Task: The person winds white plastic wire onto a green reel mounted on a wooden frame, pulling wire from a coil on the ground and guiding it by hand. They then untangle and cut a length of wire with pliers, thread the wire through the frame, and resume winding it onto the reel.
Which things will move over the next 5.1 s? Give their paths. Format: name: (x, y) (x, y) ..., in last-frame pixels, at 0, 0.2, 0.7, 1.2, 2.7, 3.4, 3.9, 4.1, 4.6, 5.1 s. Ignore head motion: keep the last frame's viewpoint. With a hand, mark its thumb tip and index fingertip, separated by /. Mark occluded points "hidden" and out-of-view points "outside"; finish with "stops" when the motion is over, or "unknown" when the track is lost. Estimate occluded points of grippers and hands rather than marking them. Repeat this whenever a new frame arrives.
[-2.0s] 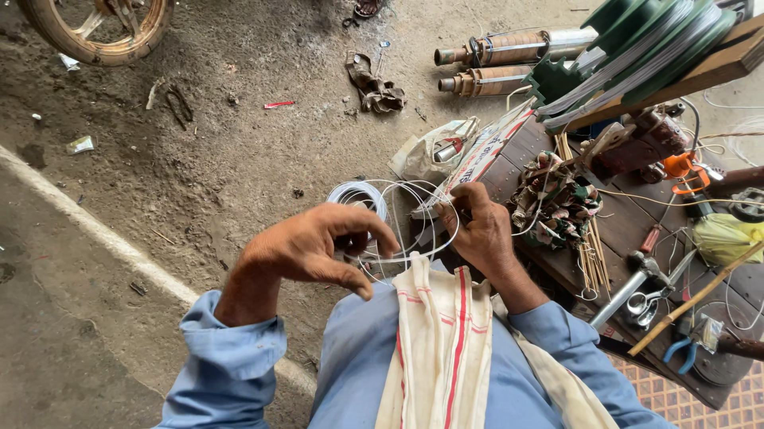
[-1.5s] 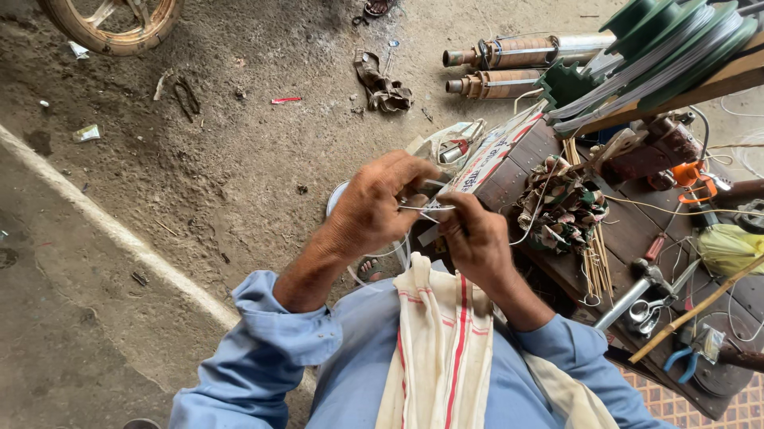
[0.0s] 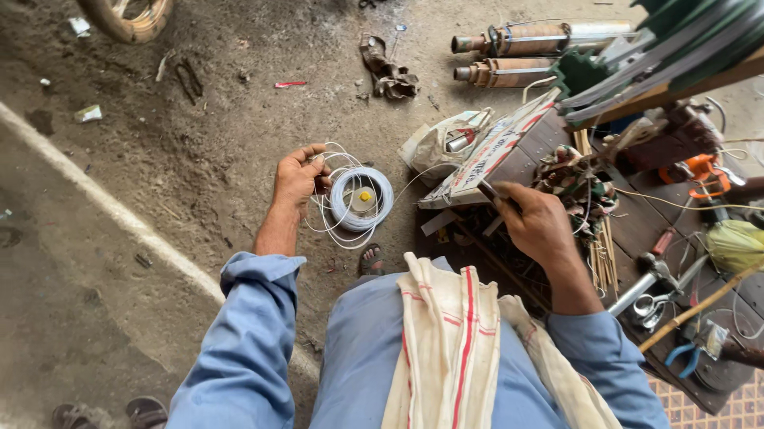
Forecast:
long white wire: (380, 214) (377, 227) (399, 250) (414, 248) (417, 184) (416, 275) (419, 288) (407, 250) (406, 222) (403, 212)
left hand: (327, 155)/(328, 146) (317, 164)/(312, 154) (292, 176)/(309, 178) (260, 216)/(269, 215) (205, 128)/(231, 126) (321, 181)/(330, 181) (345, 195)/(346, 195) (345, 182)/(345, 181) (348, 210)/(333, 198) (369, 240)/(366, 241)
right hand: (498, 202)/(496, 185) (504, 220)/(499, 206) (597, 214)/(589, 208) (724, 230)/(712, 244) (671, 204)/(670, 201) (590, 254)/(588, 241) (505, 265)/(503, 253) (488, 252)/(487, 242) (444, 213)/(443, 204) (454, 185)/(451, 177)

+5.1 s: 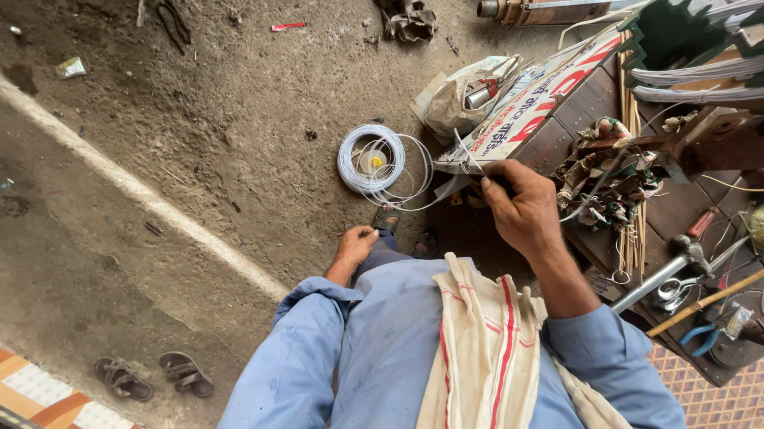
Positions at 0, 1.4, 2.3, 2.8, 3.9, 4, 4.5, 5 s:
green reel on wooden frame: (698, 60) (698, 60) outside (719, 15) (594, 14) (593, 16) (582, 21) (595, 18)
long white wire: (420, 197) (447, 156) (484, 156) stops
long bamboo stick: (707, 300) (707, 300) (707, 300) (707, 300) (743, 271) (752, 277) stops
left hand: (384, 224)/(380, 224) (394, 200)/(389, 195) (626, 15)/(607, 36) outside/(614, 39) outside/(519, 11) outside/(519, 12) outside/(513, 14) outside/(515, 21)
right hand: (483, 185)/(480, 174) (468, 193)/(485, 155) (574, 274)/(571, 267) (691, 293)/(689, 295) (683, 282)/(706, 282) (688, 291)/(708, 289) (694, 309)/(694, 314) (712, 303)/(706, 306)

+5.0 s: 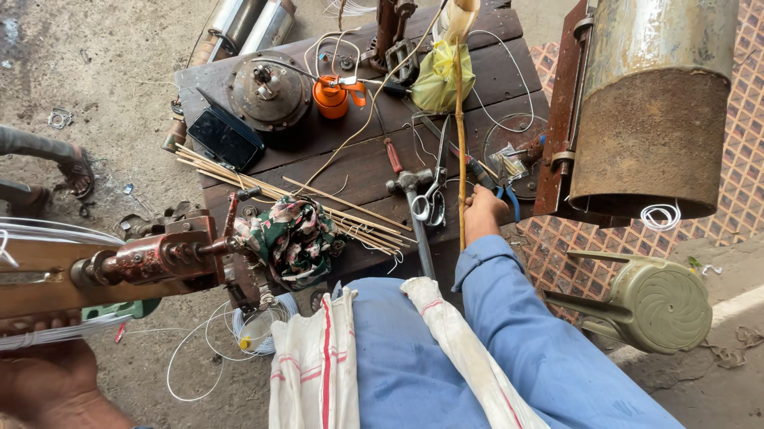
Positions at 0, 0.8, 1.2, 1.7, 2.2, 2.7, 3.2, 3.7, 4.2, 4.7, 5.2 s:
green reel on wooden frame: (62, 280) (52, 277) (67, 278) (73, 277) (72, 271) (40, 241) (56, 231) (69, 227) (74, 224) (64, 226) (34, 251)
long white wire: (193, 352) (193, 352) (193, 352) (193, 352) (193, 352) (193, 352) (224, 349) (223, 345) (222, 361) (218, 357) (218, 367)
short white wire piece: (460, 191) (464, 191) (469, 204) (469, 208) (459, 201) (181, 276) outside outside (11, 291) (8, 288) (24, 284)
left hand: outside/(28, 345) outside/(37, 345) outside/(31, 335) (7, 320)/(42, 318) (24, 287)/(55, 282) (32, 286)/(62, 275) (30, 292)/(83, 280) (36, 292)/(76, 265) (52, 287)/(53, 266) (36, 291)/(55, 270) (57, 293)/(41, 264)
right hand: (477, 180)/(476, 187) (476, 207)/(482, 195) (480, 229)/(482, 214) (480, 224)/(478, 221) (467, 211)/(467, 208) (213, 304)/(203, 293) outside outside outside outside outside

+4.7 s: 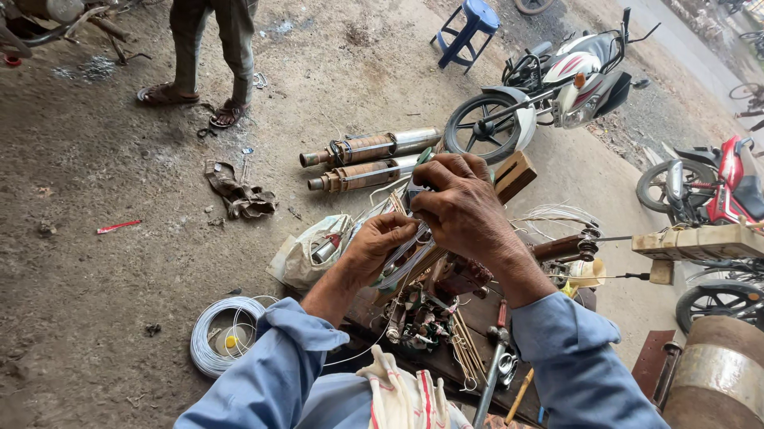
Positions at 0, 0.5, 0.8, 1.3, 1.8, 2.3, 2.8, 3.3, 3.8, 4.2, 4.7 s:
long white wire: (372, 346) (367, 354) (367, 353) (381, 330) (378, 333) (373, 335) (368, 334) (367, 331) (356, 337) (363, 339) (375, 337)
left hand: (409, 227)/(417, 224) (417, 238)/(423, 219) (421, 243)/(421, 218) (421, 236)/(421, 231) (407, 247)/(413, 234) (409, 247)/(416, 225) (404, 242)/(403, 260) (398, 248)/(402, 235) (389, 246)/(389, 233) (395, 247)/(393, 232) (409, 246)/(401, 218)
right hand: (420, 215)/(417, 207) (420, 211)/(417, 202) (420, 208)/(417, 199) (421, 208)/(417, 204) (417, 213)/(419, 209) (417, 219)/(418, 216) (414, 224)/(419, 222) (410, 227)/(412, 212) (407, 218)/(403, 208) (429, 244)/(426, 230) (446, 204)/(422, 188)

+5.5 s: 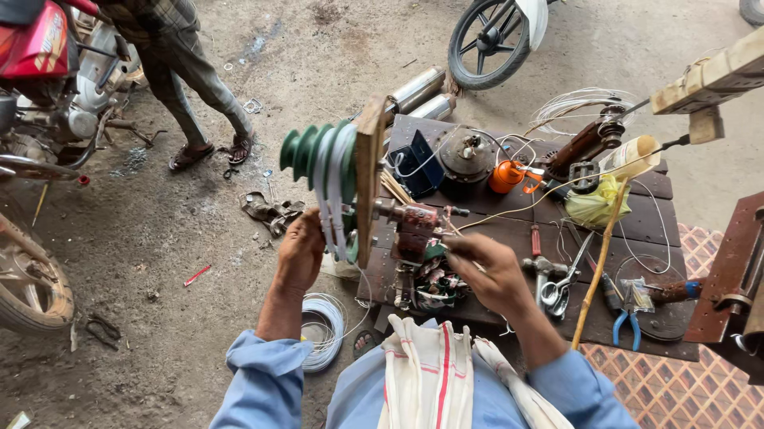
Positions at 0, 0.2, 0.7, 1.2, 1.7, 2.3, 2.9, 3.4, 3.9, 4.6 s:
green reel on wooden frame: (346, 179) (335, 180) (319, 197) (339, 205) (364, 197) (362, 197) (371, 199) (369, 189) (341, 214) (306, 166)
long white wire: (366, 307) (371, 307) (376, 282) (374, 284) (364, 290) (355, 285) (309, 299) (302, 323) (327, 294) (369, 278)
left hand: (308, 218)/(333, 211) (300, 215)/(326, 208) (308, 231)/(319, 218) (321, 236)/(332, 229) (332, 229)/(346, 220) (335, 202)/(338, 200) (304, 193)/(310, 198) (255, 226)/(257, 230) (309, 251)/(309, 231) (351, 259)/(339, 243)
right hand: (454, 260)/(449, 246) (438, 181)/(423, 175) (390, 202)/(376, 195) (467, 187)/(463, 182) (526, 145)/(524, 144) (376, 193)/(370, 184) (383, 203)/(379, 167) (388, 197)/(386, 187) (396, 171)/(390, 162) (526, 317)/(528, 315)

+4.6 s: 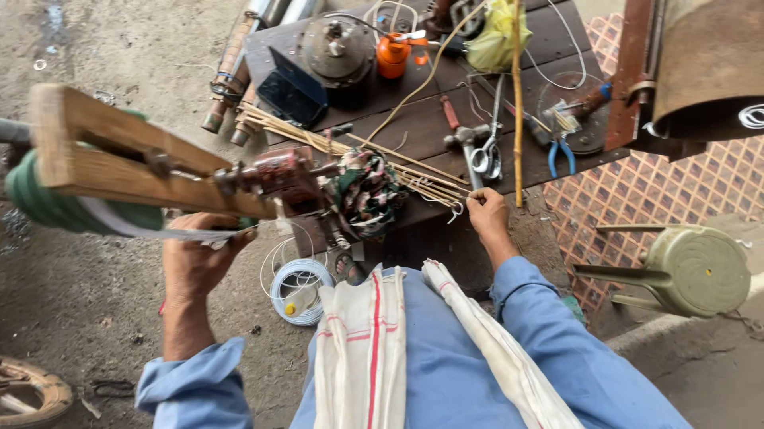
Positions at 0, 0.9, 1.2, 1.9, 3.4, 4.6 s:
green reel on wooden frame: (131, 167) (129, 156) (128, 163) (130, 170) (185, 156) (208, 145)
long white wire: (286, 244) (289, 259) (278, 258) (289, 259) (293, 261) (289, 291)
green floral cloth: (368, 193) (368, 193) (368, 193) (365, 177) (467, 99) (467, 99)
steel wrench: hidden hidden hidden (371, 220) (381, 203) (263, 216)
left hand: (256, 237)/(233, 227) (259, 239)/(240, 219) (262, 240)/(243, 216) (266, 236)/(245, 215) (266, 257)/(243, 222) (267, 263)/(245, 238)
right hand: (467, 194)/(469, 192) (509, 147)/(517, 147) (544, 160)/(560, 157) (381, 178)/(382, 166) (376, 231)/(374, 230) (274, 213)/(274, 202)

